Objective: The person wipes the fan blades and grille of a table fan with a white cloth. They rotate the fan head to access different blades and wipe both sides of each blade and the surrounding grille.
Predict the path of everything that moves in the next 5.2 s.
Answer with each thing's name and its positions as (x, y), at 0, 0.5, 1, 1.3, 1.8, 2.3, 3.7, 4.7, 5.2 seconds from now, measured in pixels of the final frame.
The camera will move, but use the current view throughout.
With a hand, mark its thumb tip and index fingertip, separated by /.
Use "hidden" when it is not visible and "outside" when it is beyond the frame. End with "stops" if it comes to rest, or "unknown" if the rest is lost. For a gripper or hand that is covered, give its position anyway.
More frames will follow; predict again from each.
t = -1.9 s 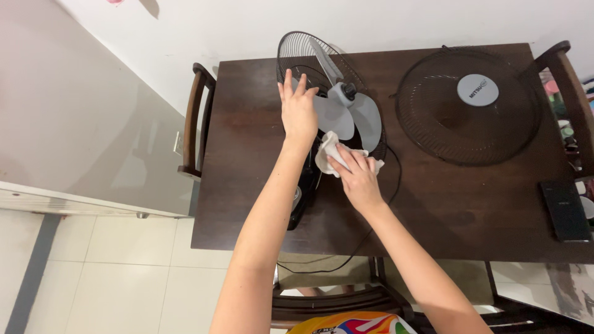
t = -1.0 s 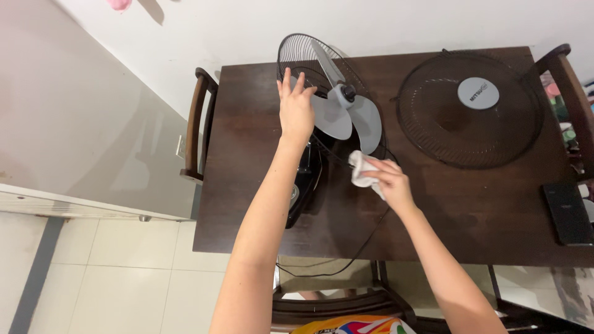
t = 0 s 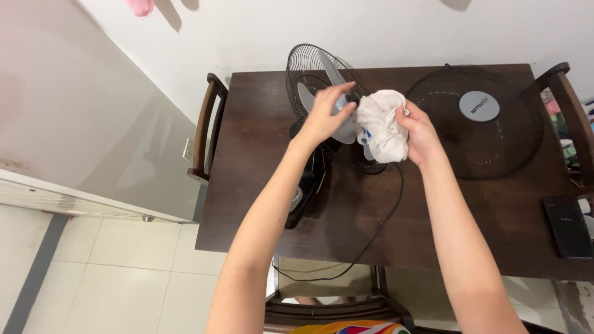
white cloth: (382, 125) (372, 109) (364, 125) (391, 117) (378, 104) (370, 96) (349, 113) (374, 135) (405, 163)
left hand: (354, 107)/(351, 84) (354, 96)/(362, 101) (376, 105)/(385, 93) (354, 114)/(350, 103) (303, 67)/(352, 77) (329, 84)/(328, 83) (337, 95)/(349, 97) (366, 119)/(374, 124) (344, 125)/(341, 104)
right hand: (397, 107)/(386, 100) (393, 95)/(383, 81) (386, 104)/(388, 58) (417, 92)/(421, 88) (460, 45)/(435, 37) (426, 92)/(430, 58) (409, 102)/(407, 99) (388, 132)/(398, 106) (415, 150)/(415, 142)

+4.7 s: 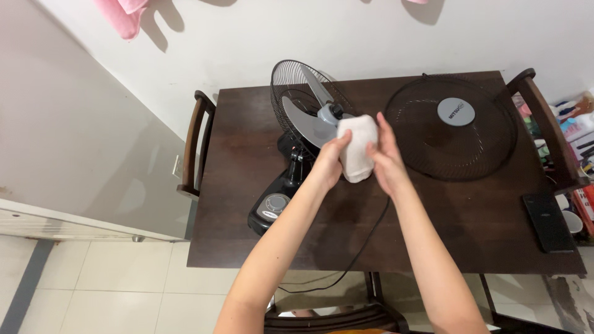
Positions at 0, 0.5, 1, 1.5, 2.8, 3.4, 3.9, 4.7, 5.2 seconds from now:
white cloth: (357, 147) (390, 171) (324, 163) (357, 173) (330, 170) (350, 167) (340, 184) (328, 172) (336, 178)
left hand: (349, 132)/(357, 136) (327, 139)/(323, 119) (313, 157)/(320, 150) (326, 163)/(330, 146) (321, 139)/(328, 124) (321, 138)/(331, 123) (319, 139)/(328, 114) (317, 144)/(326, 115) (314, 145)/(325, 117)
right hand: (370, 143)/(378, 118) (398, 158)/(398, 150) (321, 175)/(331, 150) (358, 187)/(364, 165) (353, 170)/(332, 156) (372, 169)/(355, 160) (362, 180)/(346, 170) (342, 170)/(330, 153) (352, 175)/(342, 166)

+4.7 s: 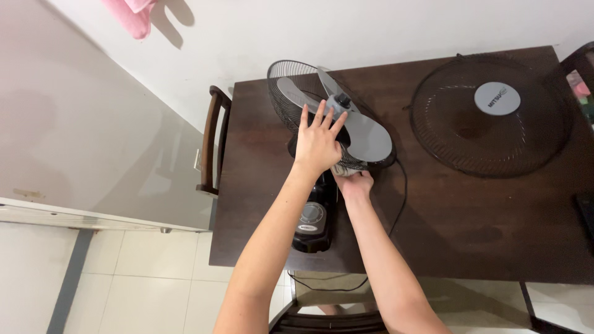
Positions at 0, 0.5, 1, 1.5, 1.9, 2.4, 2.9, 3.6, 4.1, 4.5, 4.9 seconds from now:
white cloth: (347, 169) (356, 175) (388, 193) (345, 174) (347, 170) (348, 177) (375, 182) (364, 167) (386, 163) (359, 165) (377, 168)
left hand: (334, 143)/(344, 111) (331, 143)/(343, 113) (327, 144)/(346, 115) (345, 141)/(345, 116) (339, 147)/(346, 120) (339, 145)/(345, 117) (341, 144)/(345, 120) (339, 142)/(341, 118) (338, 142)/(342, 119) (336, 142)/(329, 141) (336, 141)/(322, 143)
right hand: (363, 167)/(349, 149) (373, 173)/(362, 163) (407, 189)/(395, 175) (361, 169)/(349, 154) (363, 166)/(349, 147) (369, 170)/(354, 155) (394, 174)/(385, 166) (370, 182)/(369, 162) (392, 172)/(392, 159) (365, 180)/(364, 166) (386, 181)/(386, 168)

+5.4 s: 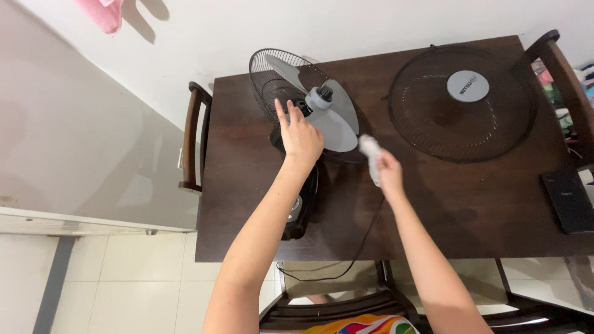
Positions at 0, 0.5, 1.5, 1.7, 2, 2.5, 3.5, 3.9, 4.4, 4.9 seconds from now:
white cloth: (371, 157) (345, 165) (356, 161) (353, 167) (350, 168) (321, 140) (319, 166) (315, 168) (320, 175) (324, 178)
left hand: (317, 131)/(299, 126) (308, 130)/(302, 112) (306, 129)/(303, 114) (307, 129)/(303, 114) (310, 135)/(307, 121) (306, 138)/(304, 125) (309, 137)/(298, 119) (304, 136)/(297, 120) (296, 137)/(295, 123) (293, 136)/(295, 124)
right hand: (374, 149)/(371, 142) (343, 166)/(336, 160) (353, 165)/(347, 157) (347, 169)/(341, 162) (357, 153)/(352, 154) (314, 160)/(317, 139) (316, 166)/(314, 164) (317, 172)/(312, 161) (324, 196)/(317, 174) (342, 196)/(326, 182)

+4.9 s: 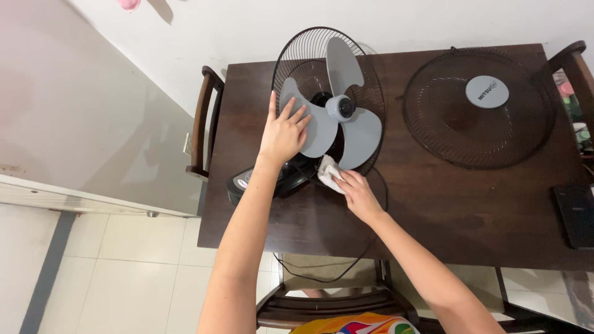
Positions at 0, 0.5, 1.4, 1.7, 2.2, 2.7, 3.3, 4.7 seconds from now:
white cloth: (331, 173) (369, 177) (337, 178) (358, 181) (384, 164) (338, 160) (373, 174) (312, 139)
left hand: (304, 129)/(307, 117) (304, 128)/(307, 112) (299, 126)/(303, 115) (299, 127)/(303, 115) (299, 127)/(304, 116) (299, 128)/(303, 116) (300, 128)/(303, 120) (285, 117)/(285, 88)
right hand: (348, 194)/(334, 177) (377, 179)/(373, 163) (358, 196)/(341, 179) (377, 199)/(357, 178) (392, 164)/(390, 149) (349, 178)/(330, 161) (382, 184)/(368, 172) (292, 159)/(298, 133)

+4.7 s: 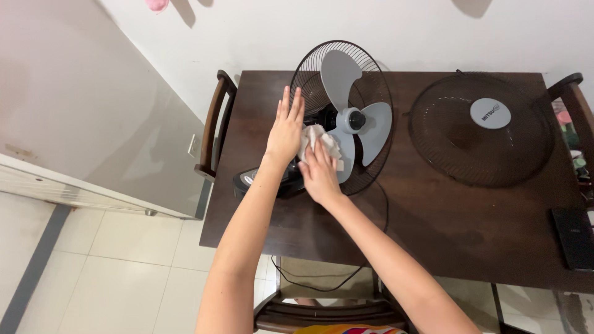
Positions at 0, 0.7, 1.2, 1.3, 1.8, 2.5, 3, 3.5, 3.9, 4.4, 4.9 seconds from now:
white cloth: (321, 147) (342, 152) (364, 148) (368, 147) (375, 139) (381, 92) (376, 108) (382, 108) (362, 112) (353, 124) (372, 127)
left hand: (297, 124)/(300, 96) (331, 133)/(329, 106) (342, 130)/(340, 106) (341, 131)/(339, 106) (342, 133)/(343, 105) (345, 131)/(344, 103) (362, 112)/(362, 98) (369, 113)/(370, 106) (335, 94)/(350, 91) (340, 102)/(354, 100) (339, 116)/(335, 90)
right hand: (301, 164)/(308, 140) (332, 175)/(329, 156) (365, 167)/(357, 151) (368, 165)/(360, 149) (378, 150)/(379, 123) (402, 60)/(398, 49) (394, 68)/(371, 56) (417, 55)/(399, 48) (369, 137)/(359, 126) (346, 144)/(355, 97) (373, 120)/(382, 99)

